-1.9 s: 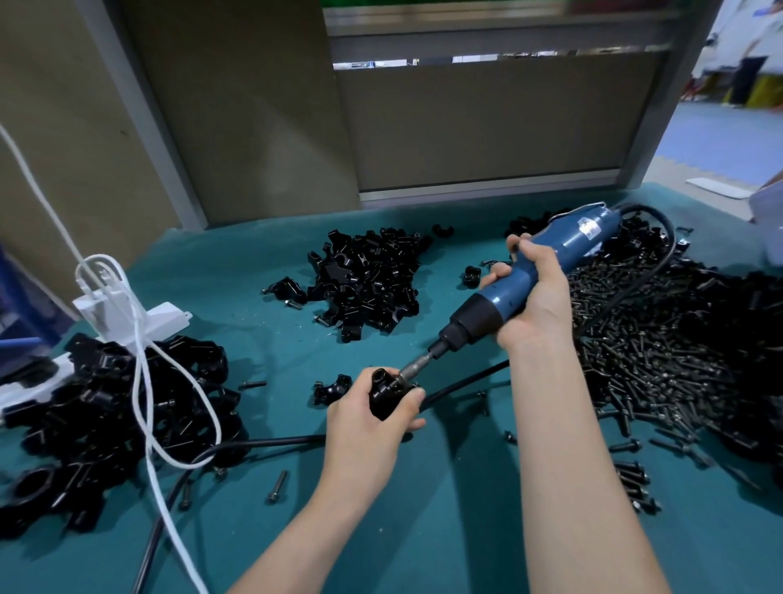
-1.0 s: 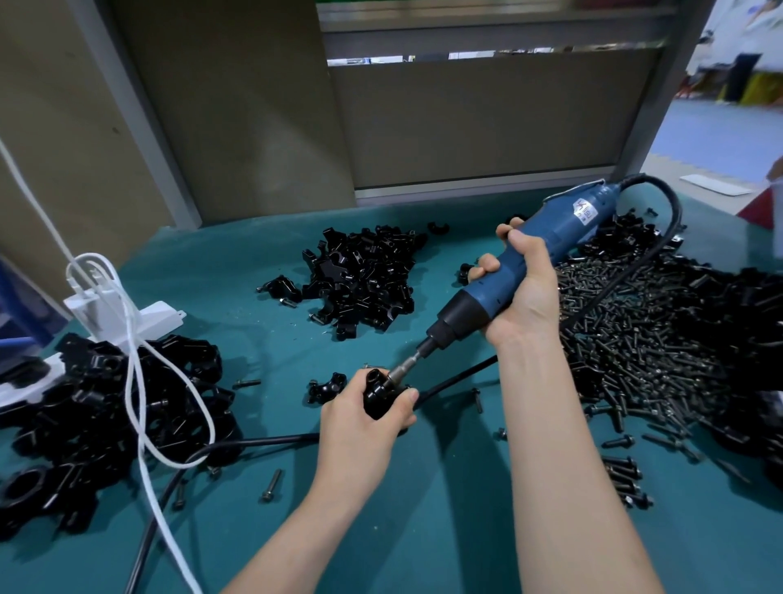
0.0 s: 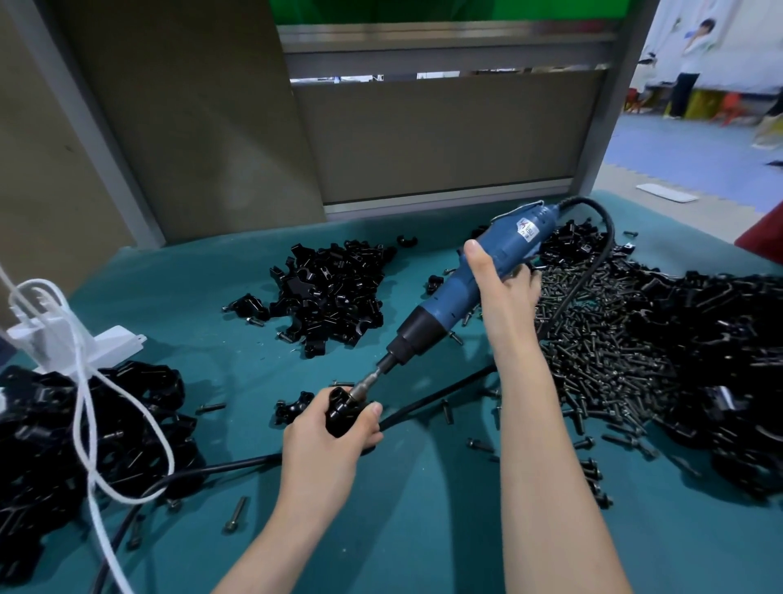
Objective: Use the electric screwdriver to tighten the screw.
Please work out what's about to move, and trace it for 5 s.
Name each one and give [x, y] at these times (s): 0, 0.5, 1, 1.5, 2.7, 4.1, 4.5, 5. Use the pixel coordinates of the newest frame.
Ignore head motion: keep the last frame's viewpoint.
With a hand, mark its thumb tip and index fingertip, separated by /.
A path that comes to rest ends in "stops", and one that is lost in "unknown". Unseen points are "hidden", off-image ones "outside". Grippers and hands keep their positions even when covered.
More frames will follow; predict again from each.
blue electric screwdriver: [467, 284] [478, 287] [473, 287] [470, 289] [496, 289] [479, 289] stops
left hand: [373, 407]/[365, 408] [379, 408]/[369, 410] [377, 413]/[368, 413] [379, 414]/[369, 415] [365, 399]/[358, 397] [353, 383]/[363, 403] [348, 384]/[359, 401] [346, 384]/[359, 399]
right hand: [465, 245]/[490, 255] [487, 242]/[475, 245] [496, 239]/[478, 243] [495, 240]/[475, 245] [526, 232]/[505, 238] [508, 231]/[480, 230] [501, 235]/[473, 234] [492, 238]/[467, 234]

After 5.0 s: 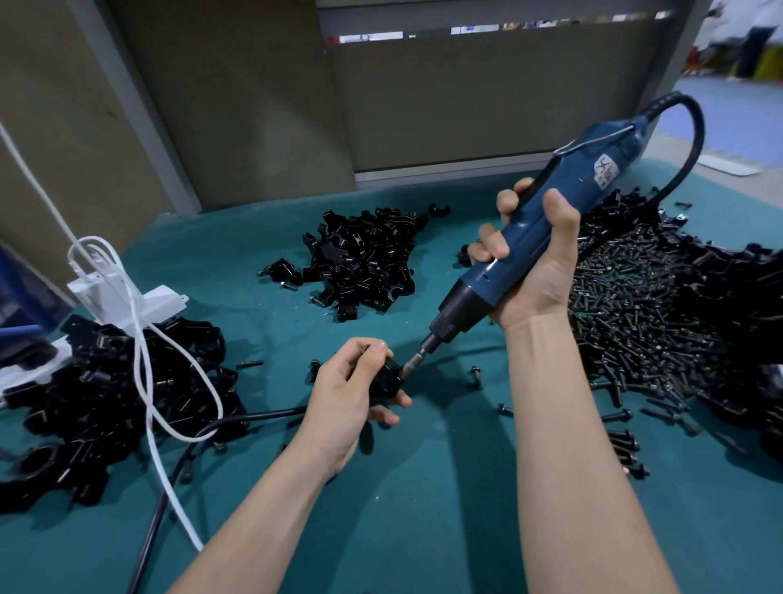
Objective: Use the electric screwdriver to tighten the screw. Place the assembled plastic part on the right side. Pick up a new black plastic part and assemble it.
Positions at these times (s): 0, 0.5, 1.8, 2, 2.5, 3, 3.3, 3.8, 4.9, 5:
blue electric screwdriver: [527, 236] [548, 249] [475, 365] [481, 360] [470, 355] stops
black plastic clamp assembly: [382, 380] [376, 416] hidden hidden [259, 366] stops
black plastic clamp body: hidden hidden [343, 284] [346, 261] [393, 320] [397, 308] [411, 288] [377, 343] [390, 371] [390, 371]
small black clamp cap: [465, 255] [465, 255] [465, 255] [465, 255] [468, 253] [445, 229] [425, 280] [386, 337] [400, 365] [400, 365]
left hand: [380, 345]/[392, 361] [402, 376]/[414, 397] [355, 291]/[348, 288] [361, 249]/[364, 260] [386, 305]/[390, 301] [390, 298]/[406, 287] [406, 295]/[408, 269] [388, 352]/[390, 325] [395, 387]/[400, 350] [398, 393]/[398, 346]
right hand: [541, 193]/[511, 193] [595, 194]/[552, 178] [480, 303]/[508, 275] [488, 299]/[511, 276] [471, 246]/[469, 242] [454, 218]/[440, 218] [437, 270]/[435, 266] [393, 355]/[381, 329] [400, 381]/[395, 349] [398, 383]/[399, 353]

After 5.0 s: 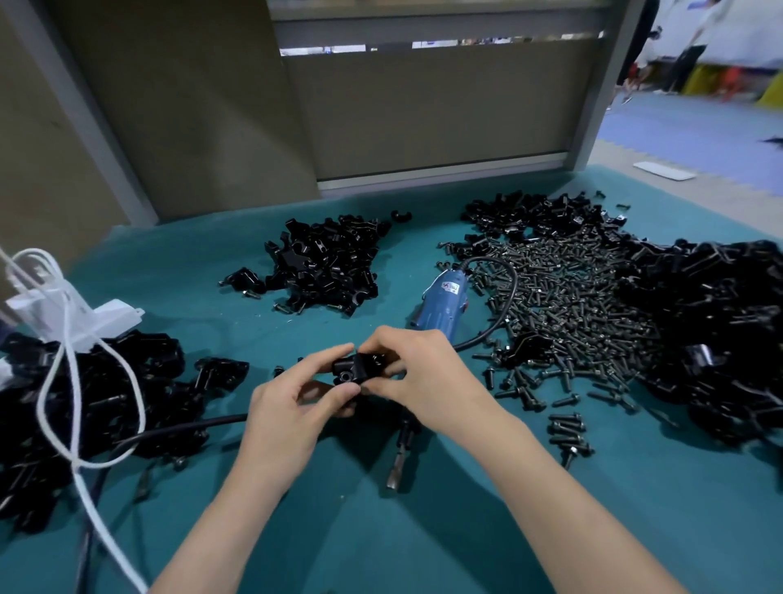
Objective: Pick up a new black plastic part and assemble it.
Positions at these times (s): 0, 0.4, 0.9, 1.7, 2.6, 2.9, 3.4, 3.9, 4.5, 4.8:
small metal fastener: hidden hidden hidden hidden hidden hidden hidden hidden [524, 297] [435, 276]
left hand: [359, 392]/[357, 345] [360, 407]/[357, 361] [360, 403]/[360, 370] [361, 396]/[359, 371] [363, 396]/[360, 368] stops
right hand: [361, 383]/[360, 353] [356, 388]/[353, 357] [368, 390]/[356, 358] [543, 319]/[553, 324] [586, 295]/[577, 294] [552, 282]/[534, 285] [566, 280]/[529, 278] [535, 294]/[549, 302] [537, 293]/[544, 292] [445, 275]/[438, 275]

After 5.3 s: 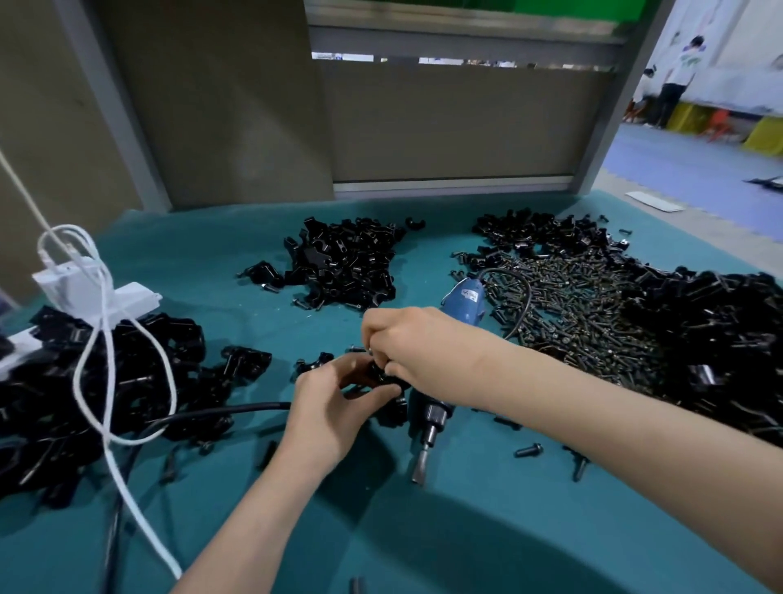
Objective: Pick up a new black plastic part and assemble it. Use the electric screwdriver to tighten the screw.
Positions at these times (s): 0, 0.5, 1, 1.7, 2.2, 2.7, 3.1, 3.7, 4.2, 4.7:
black plastic clamp body: [384, 376] [386, 375] [396, 373] [395, 373] [394, 373] [395, 375] [393, 371] [391, 372] [392, 349] [361, 367]
small black clamp cap: [401, 365] [402, 366] [404, 367] [403, 368] [403, 368] hidden hidden hidden [402, 344] [371, 360]
small metal fastener: [369, 352] [396, 337] [423, 322] [411, 340] [405, 349] [391, 365] [388, 359] [384, 350] [380, 342] hidden
left hand: [397, 389]/[390, 377] [399, 392]/[398, 370] [398, 391]/[397, 364] [399, 392]/[396, 363] [397, 392]/[397, 363] [399, 394]/[398, 364] [399, 392]/[401, 367] [396, 394]/[403, 361] [398, 361]/[388, 329] [366, 343]/[384, 341]
right hand: [389, 357]/[379, 361] [367, 376]/[387, 362] [430, 323]/[413, 315] [406, 347]/[414, 341] [406, 352]/[421, 355] [394, 356]/[406, 342] [389, 375]/[388, 366] [369, 381]/[396, 357] [403, 370]/[399, 336] [395, 336]/[418, 314]

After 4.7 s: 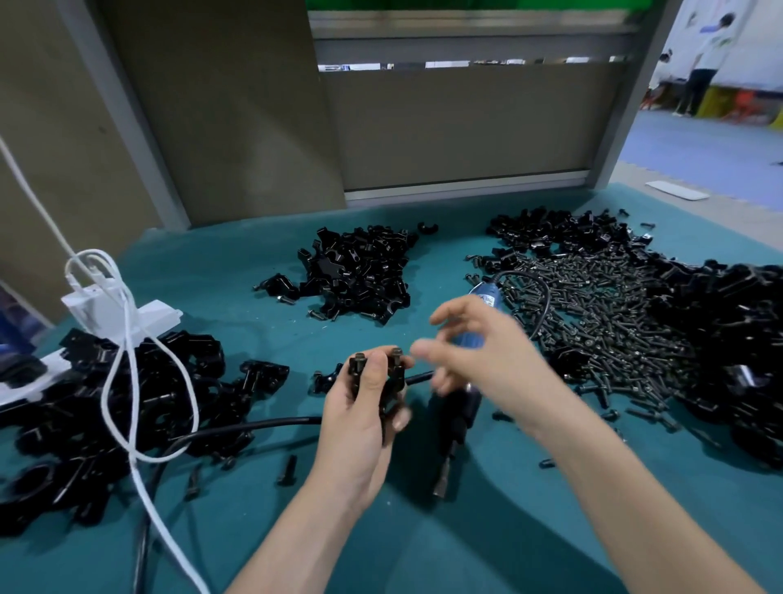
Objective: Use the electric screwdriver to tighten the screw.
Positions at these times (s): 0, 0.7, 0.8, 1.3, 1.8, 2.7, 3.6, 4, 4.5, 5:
blue electric screwdriver: [467, 365] [494, 262] [489, 248] [536, 266] [489, 248] [473, 242] [464, 247] [460, 248] [477, 234] [520, 240]
black plastic clamp body: [377, 380] [363, 378] [353, 375] [365, 387] [372, 391] [373, 395] [368, 395] [369, 396] [377, 397] [373, 401]
small black clamp cap: [387, 372] [365, 371] [356, 368] [366, 381] [374, 386] [374, 392] [369, 391] [370, 393] [379, 393] [383, 400]
left hand: [381, 355]/[400, 352] [388, 366]/[388, 362] [384, 365]/[381, 361] [396, 390]/[387, 388] [402, 397]/[387, 399] [401, 406]/[387, 400] [392, 397]/[380, 399] [392, 397]/[381, 397] [408, 412]/[397, 397] [386, 374]/[384, 387]
right hand: [410, 347]/[433, 323] [480, 219]/[479, 230] [486, 194]/[482, 202] [544, 217]/[535, 221] [494, 189]/[493, 198] [469, 186]/[467, 187] [461, 193]/[459, 198] [457, 193]/[454, 198] [488, 185]/[460, 175] [537, 193]/[516, 189]

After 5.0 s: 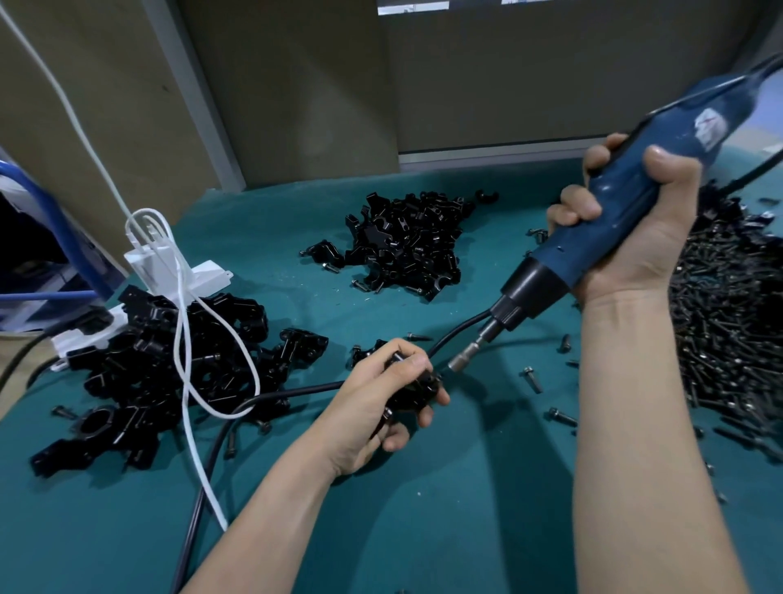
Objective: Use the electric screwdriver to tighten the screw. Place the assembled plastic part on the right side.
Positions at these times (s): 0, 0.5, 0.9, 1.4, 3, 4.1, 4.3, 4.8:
blue electric screwdriver: [606, 214] [564, 211] [561, 211] [551, 209] [589, 300] [509, 338] [515, 334] [522, 329]
black plastic clamp body: [410, 387] [411, 393] [409, 391] [406, 392] [363, 364] hidden hidden hidden
small black clamp cap: [421, 387] [420, 395] [418, 394] [413, 393] [369, 366] hidden hidden hidden
black plastic clamp body: hidden hidden hidden hidden hidden [385, 218] [390, 224] [623, 265]
left hand: [427, 359]/[424, 373] [423, 368]/[417, 386] [419, 366]/[408, 383] [413, 359]/[404, 380] [373, 342]/[389, 329] [386, 230]/[388, 215] [390, 237]/[388, 226] [640, 204]/[642, 191]
right hand: [636, 154]/[609, 149] [588, 150]/[555, 145] [580, 153]/[549, 141] [575, 150]/[532, 136] [672, 245]/[629, 233] [533, 269]/[554, 249] [574, 258]/[574, 243] [633, 233]/[626, 224]

